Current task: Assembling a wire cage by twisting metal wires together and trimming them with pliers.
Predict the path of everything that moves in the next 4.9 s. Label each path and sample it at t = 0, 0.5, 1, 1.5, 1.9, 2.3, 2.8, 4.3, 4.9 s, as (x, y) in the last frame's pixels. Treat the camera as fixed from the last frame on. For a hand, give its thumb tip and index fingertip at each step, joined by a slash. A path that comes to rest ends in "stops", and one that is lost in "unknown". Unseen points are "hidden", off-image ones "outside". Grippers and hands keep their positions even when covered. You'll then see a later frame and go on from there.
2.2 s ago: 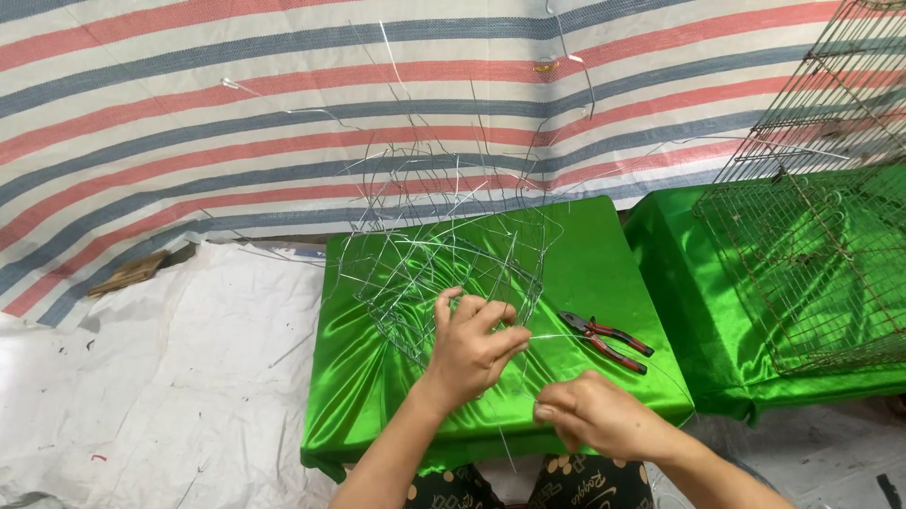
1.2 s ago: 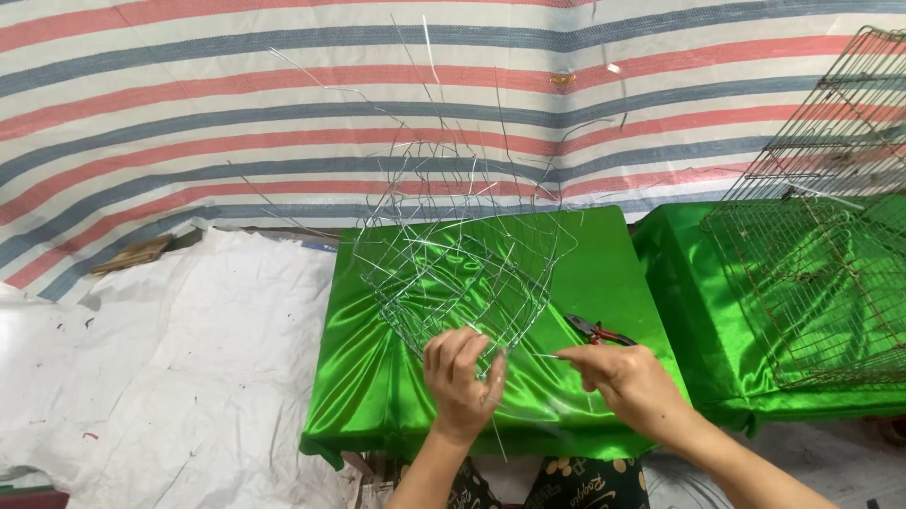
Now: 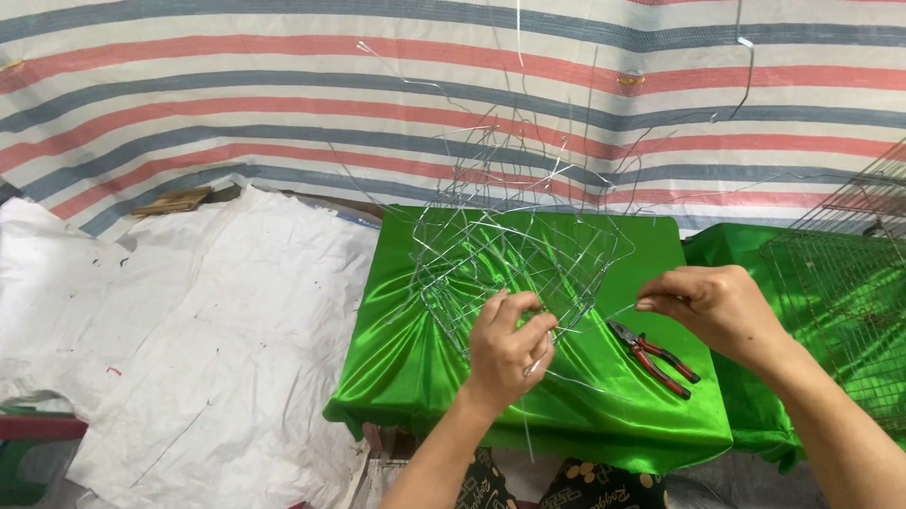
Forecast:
left hand: (547, 325)/(550, 320) (501, 323)/(504, 319) (492, 326)/(496, 322) (469, 314)/(479, 310) (427, 274)/(433, 272) (428, 283)/(431, 281) (461, 285)/(428, 288) (411, 320)/(380, 295) (424, 290)/(412, 281)
right hand: (642, 305)/(642, 298) (644, 277)/(643, 267) (643, 274)/(628, 210) (640, 276)/(605, 240) (620, 269)/(593, 255) (614, 260)/(601, 268) (612, 284)/(596, 289) (608, 299)/(594, 296) (612, 300)/(597, 303)

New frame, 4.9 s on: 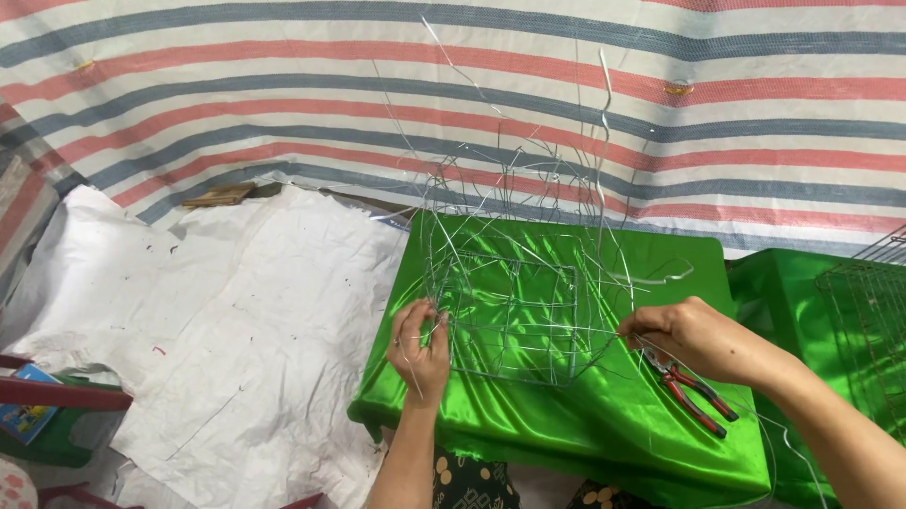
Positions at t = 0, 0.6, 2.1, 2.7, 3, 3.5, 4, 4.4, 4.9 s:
left hand: (441, 313)/(430, 303) (440, 313)/(431, 304) (426, 333)/(410, 346) (413, 309)/(405, 319) (409, 299)/(417, 297) (436, 329)/(401, 295) (416, 310)/(408, 296) (421, 313)/(414, 298) (411, 315)/(408, 328)
right hand: (636, 338)/(620, 339) (635, 341)/(621, 341) (619, 336)/(619, 336) (622, 355)/(616, 349) (630, 350)/(611, 336) (633, 349)/(608, 325) (639, 353)/(613, 333) (639, 351)/(611, 329) (639, 349)/(607, 325)

